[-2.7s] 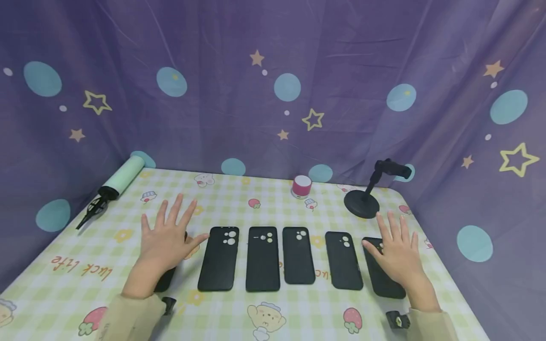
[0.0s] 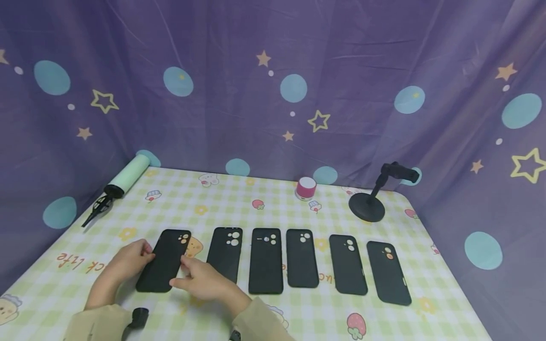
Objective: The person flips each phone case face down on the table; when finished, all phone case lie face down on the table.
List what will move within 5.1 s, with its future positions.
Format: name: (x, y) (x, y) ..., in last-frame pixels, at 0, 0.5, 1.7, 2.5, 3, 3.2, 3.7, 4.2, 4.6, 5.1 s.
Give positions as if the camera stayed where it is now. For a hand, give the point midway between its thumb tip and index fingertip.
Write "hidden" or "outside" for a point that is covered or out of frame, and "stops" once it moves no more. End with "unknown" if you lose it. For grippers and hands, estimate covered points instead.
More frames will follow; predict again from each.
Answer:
black phone case: (164, 260) (164, 257) (177, 254) (183, 255) stops
left hand: (145, 254) (148, 246) (170, 239) (172, 254) (167, 255) (166, 255) (164, 257) (165, 252) (186, 246) (205, 251)
right hand: (169, 266) (171, 266) (173, 259) (174, 260) (184, 258) (186, 258) (179, 265) (197, 250) (223, 241) (229, 247)

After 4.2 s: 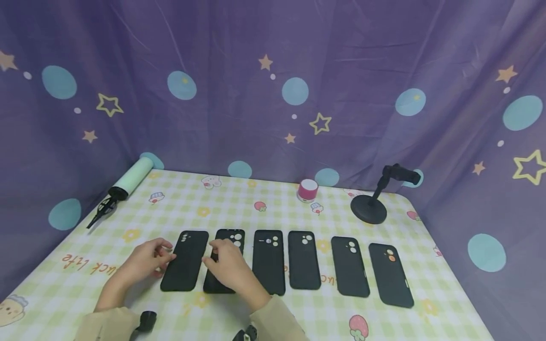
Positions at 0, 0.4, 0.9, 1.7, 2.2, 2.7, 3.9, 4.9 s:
left hand: (168, 253) (189, 247) (207, 252) (207, 250) (206, 249) (206, 248) (207, 243) (215, 245)
right hand: (200, 251) (225, 242) (231, 248) (230, 249) (228, 249) (228, 250) (220, 250) (217, 247)

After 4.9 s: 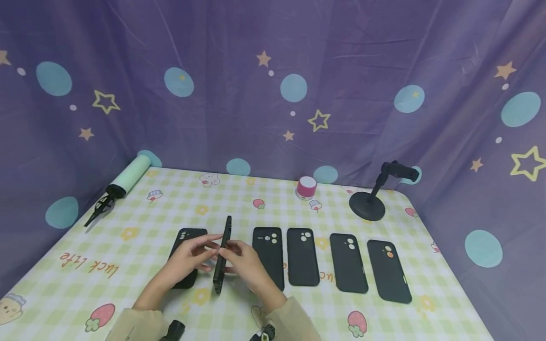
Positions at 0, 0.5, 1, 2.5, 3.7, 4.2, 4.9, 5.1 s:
left hand: (214, 243) (214, 250) (210, 251) (217, 243) (247, 246) (247, 245) (244, 240) (245, 238)
right hand: (216, 245) (221, 246) (226, 247) (246, 246) (274, 245) (274, 248) (269, 247) (266, 245)

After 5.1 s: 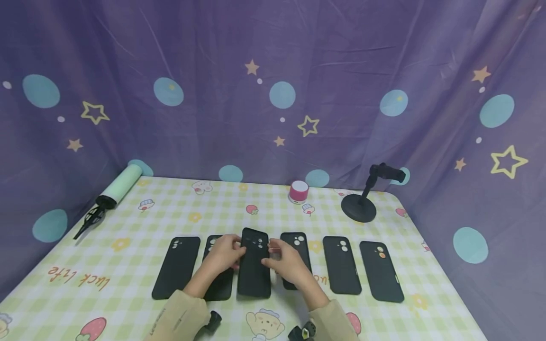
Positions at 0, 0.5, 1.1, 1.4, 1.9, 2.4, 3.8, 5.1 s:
left hand: (238, 244) (239, 242) (244, 238) (246, 238) (249, 238) (249, 247) (239, 251) (280, 246)
right hand: (259, 250) (253, 254) (249, 252) (247, 252) (246, 251) (252, 249) (263, 261) (300, 247)

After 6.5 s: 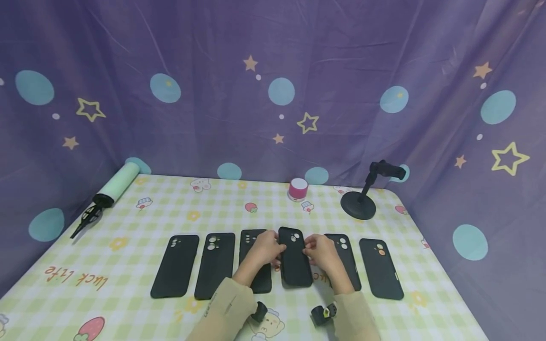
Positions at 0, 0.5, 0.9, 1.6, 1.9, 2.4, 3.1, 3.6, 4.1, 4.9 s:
black phone case: (295, 257) (290, 253) (286, 252) (286, 252) (284, 252) (288, 251) (293, 252) (292, 255) (290, 258) (290, 260)
left hand: (275, 242) (273, 238) (272, 235) (274, 230) (275, 230) (276, 239) stops
right hand: (298, 248) (290, 242) (285, 242) (279, 241) (277, 241) (281, 243) (291, 241) (295, 243) (293, 251) (292, 252)

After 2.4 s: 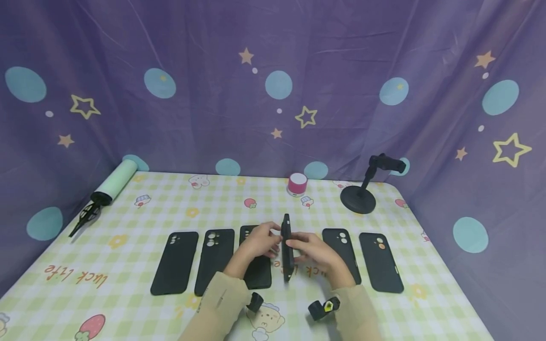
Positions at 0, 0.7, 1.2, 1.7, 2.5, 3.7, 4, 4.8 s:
left hand: (276, 235) (276, 240) (274, 238) (273, 238) (273, 238) (306, 230) (318, 236) (320, 245)
right hand: (280, 239) (290, 237) (295, 239) (293, 246) (292, 248) (348, 230) (356, 236) (340, 240)

